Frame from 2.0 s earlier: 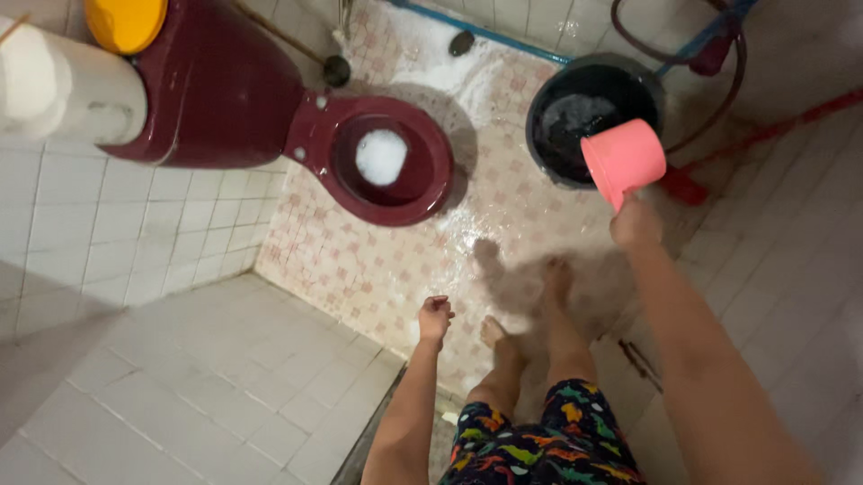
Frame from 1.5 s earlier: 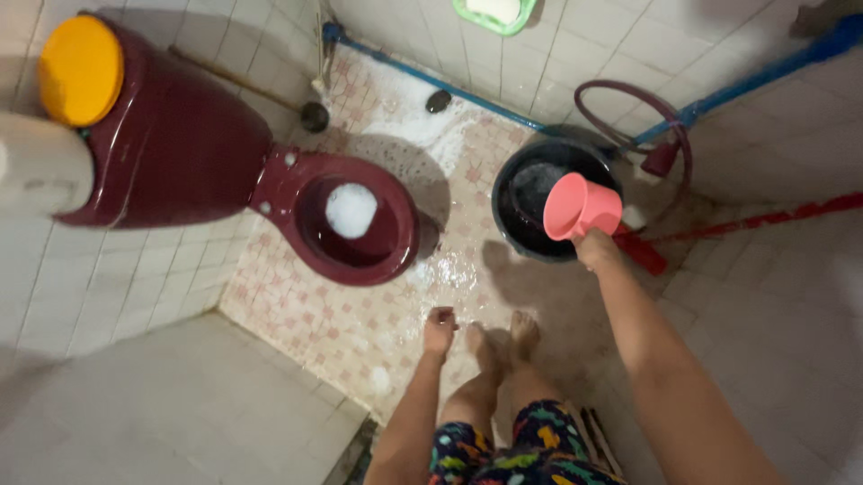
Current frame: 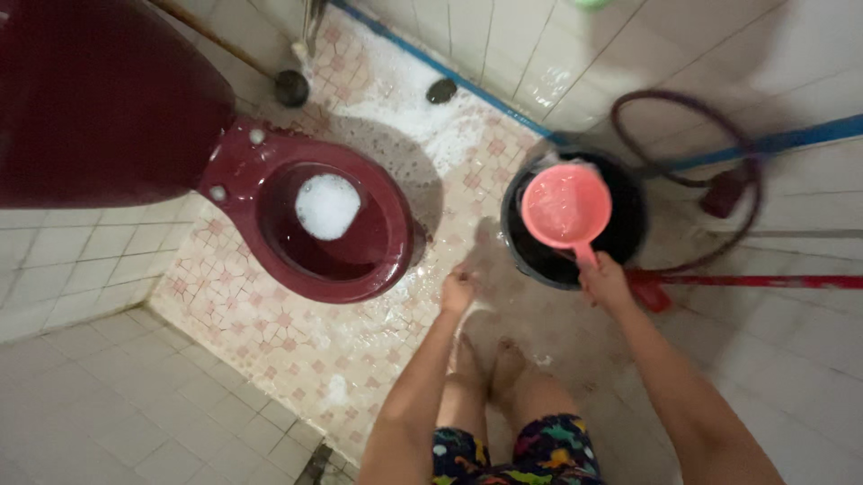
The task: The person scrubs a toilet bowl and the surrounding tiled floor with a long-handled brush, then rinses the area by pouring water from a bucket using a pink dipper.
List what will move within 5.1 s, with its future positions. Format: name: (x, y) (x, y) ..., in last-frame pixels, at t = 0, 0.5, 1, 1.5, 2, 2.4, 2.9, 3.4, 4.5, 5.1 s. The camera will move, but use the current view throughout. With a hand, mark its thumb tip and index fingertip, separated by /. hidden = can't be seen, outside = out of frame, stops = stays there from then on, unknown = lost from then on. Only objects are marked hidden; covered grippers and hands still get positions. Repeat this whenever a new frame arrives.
pink plastic dipper: (566, 207) (480, 335) (410, 412) outside outside (309, 483) (216, 451) outside (605, 239) (589, 210)
left hand: (476, 274)/(471, 260) (413, 344)/(409, 328) (402, 417)/(399, 413) (459, 474)/(456, 461) outside outside outside outside (439, 412)/(422, 402) (473, 274)/(465, 255)
right hand: (581, 261)/(583, 268) (549, 386)/(555, 371) (478, 420)/(473, 376) outside/(470, 452) outside (346, 483)/(340, 449) (268, 450)/(262, 430) outside/(359, 476) (625, 284)/(632, 273) (590, 229)/(591, 223)

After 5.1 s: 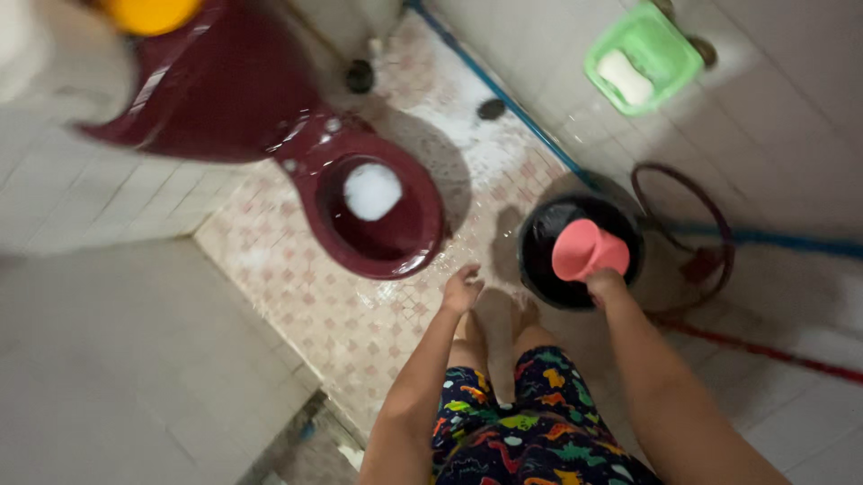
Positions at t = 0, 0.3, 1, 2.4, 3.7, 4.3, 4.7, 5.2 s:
pink plastic dipper: (589, 252) (587, 261) (577, 245) (237, 251) (461, 264) (635, 223) (625, 288) (608, 275)
left hand: (483, 283)/(479, 266) (521, 263)/(521, 249) (501, 262)/(505, 251) (237, 315)/(223, 307) (448, 332)/(436, 317) (484, 319)/(474, 300) (487, 309)/(477, 288) (508, 308)/(501, 284)
right hand: (586, 268)/(589, 262) (578, 262)/(586, 260) (575, 260)/(577, 271) (226, 355)/(224, 330) (500, 330)/(496, 317) (652, 310)/(662, 283) (652, 351)/(667, 336) (645, 322)/(644, 317)

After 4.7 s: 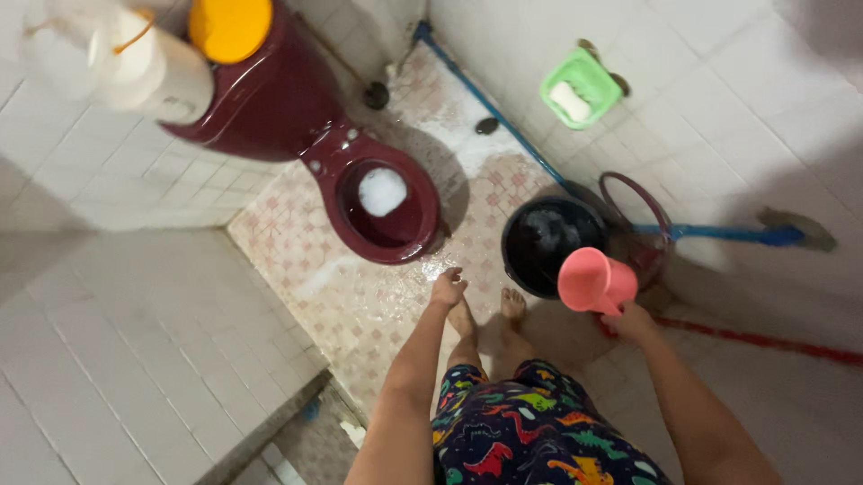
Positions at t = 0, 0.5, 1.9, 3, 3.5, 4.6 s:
pink plastic dipper: (596, 283) (581, 271) (547, 233) stops
red long-handled scrub brush: (755, 341) (755, 341) (755, 341) (705, 310) (486, 244) (410, 188)
left hand: (469, 281)/(463, 265) (485, 278)/(481, 261) (496, 318)/(498, 301) (507, 327)/(506, 308) (490, 274)/(489, 270) (457, 187)/(456, 202)
right hand: (597, 317)/(612, 308) (592, 294)/(594, 292) outside (721, 276)/(712, 297) (470, 244)/(483, 230) (641, 255)/(657, 267)

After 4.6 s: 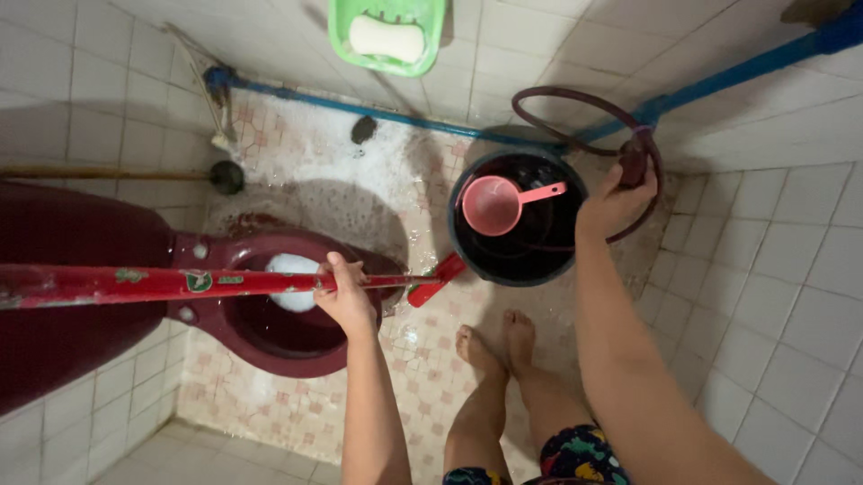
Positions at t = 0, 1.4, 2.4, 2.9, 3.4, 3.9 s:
pink plastic dipper: (492, 205) (492, 205) (510, 183) (536, 216) (689, 349) (819, 323)
red long-handled scrub brush: (290, 282) (453, 151) (453, 172) (470, 185) (470, 245) (461, 327)
left hand: (333, 254)/(347, 272) (487, 183)/(482, 195) (476, 180)/(468, 195) (486, 212)/(473, 239) (517, 260)/(496, 289) (535, 320)/(511, 347)
right hand: (624, 170)/(652, 171) (618, 173)/(609, 172) (505, 212)/(512, 213) (555, 259)/(555, 266) (676, 343)/(674, 344) (778, 324)/(770, 338)

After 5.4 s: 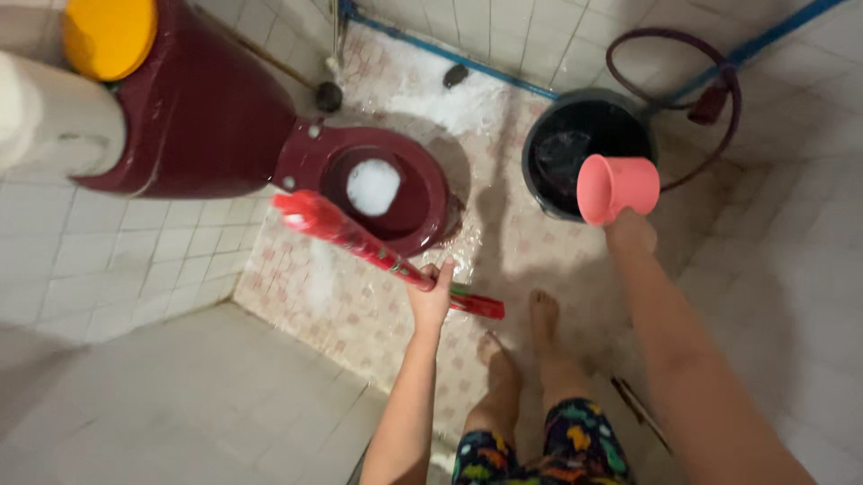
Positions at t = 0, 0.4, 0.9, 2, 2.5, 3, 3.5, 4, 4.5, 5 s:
pink plastic dipper: (618, 189) (595, 164) (593, 168) (632, 295) (439, 287) (557, 260) (564, 250) (616, 156) (578, 157) (578, 157)
red long-handled scrub brush: (391, 263) (419, 215) (452, 165) (359, 346) (311, 383) (269, 429) (315, 380) (311, 380) (282, 377) (204, 356)
left hand: (450, 260)/(436, 289) (480, 210)/(466, 233) (493, 190)/(480, 207) (405, 310)/(404, 333) (335, 354)/(338, 371) (283, 377)/(297, 392) (344, 348)/(357, 355) (347, 338)/(362, 347) (310, 339)/(326, 348) (236, 346)/(265, 357)
right hand: (607, 217)/(620, 219) (587, 180)/(594, 183) (568, 181)/(575, 184) (610, 310)/(628, 309) (441, 342)/(447, 328) (561, 332)/(571, 335) (541, 310)/(547, 302) (599, 219)/(616, 208) (456, 239)/(449, 221) (289, 289)/(291, 278)

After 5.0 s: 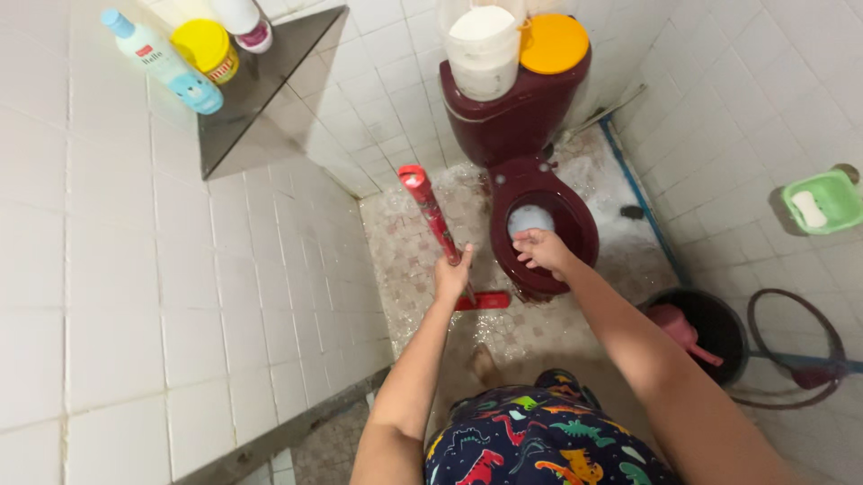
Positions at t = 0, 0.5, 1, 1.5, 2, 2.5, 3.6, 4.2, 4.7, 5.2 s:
red long-handled scrub brush: (444, 236) (452, 232) (553, 250) (640, 284) (660, 288) (681, 246) (706, 303) (705, 372) (696, 392) (631, 386)
black plastic bucket: (693, 337) (693, 337) (693, 337) (693, 337) (693, 337) (693, 337) (692, 351) (684, 411) (693, 463) (670, 482)
left hand: (469, 247)/(466, 266) (471, 237)/(461, 256) (567, 267)/(549, 276) (664, 301)/(644, 308) (698, 308)/(677, 311) (693, 285)/(679, 289) (706, 327)/(684, 331) (698, 375)/(688, 372) (690, 393)/(677, 388) (649, 390)/(641, 387)
right hand: (517, 246)/(514, 241) (509, 251)/(509, 247) (607, 331)/(605, 329) (680, 404)/(680, 402) (711, 400)/(707, 399) (669, 391)/(654, 385) (708, 387)/(698, 385) (703, 426)/(689, 429) outside/(693, 479) outside

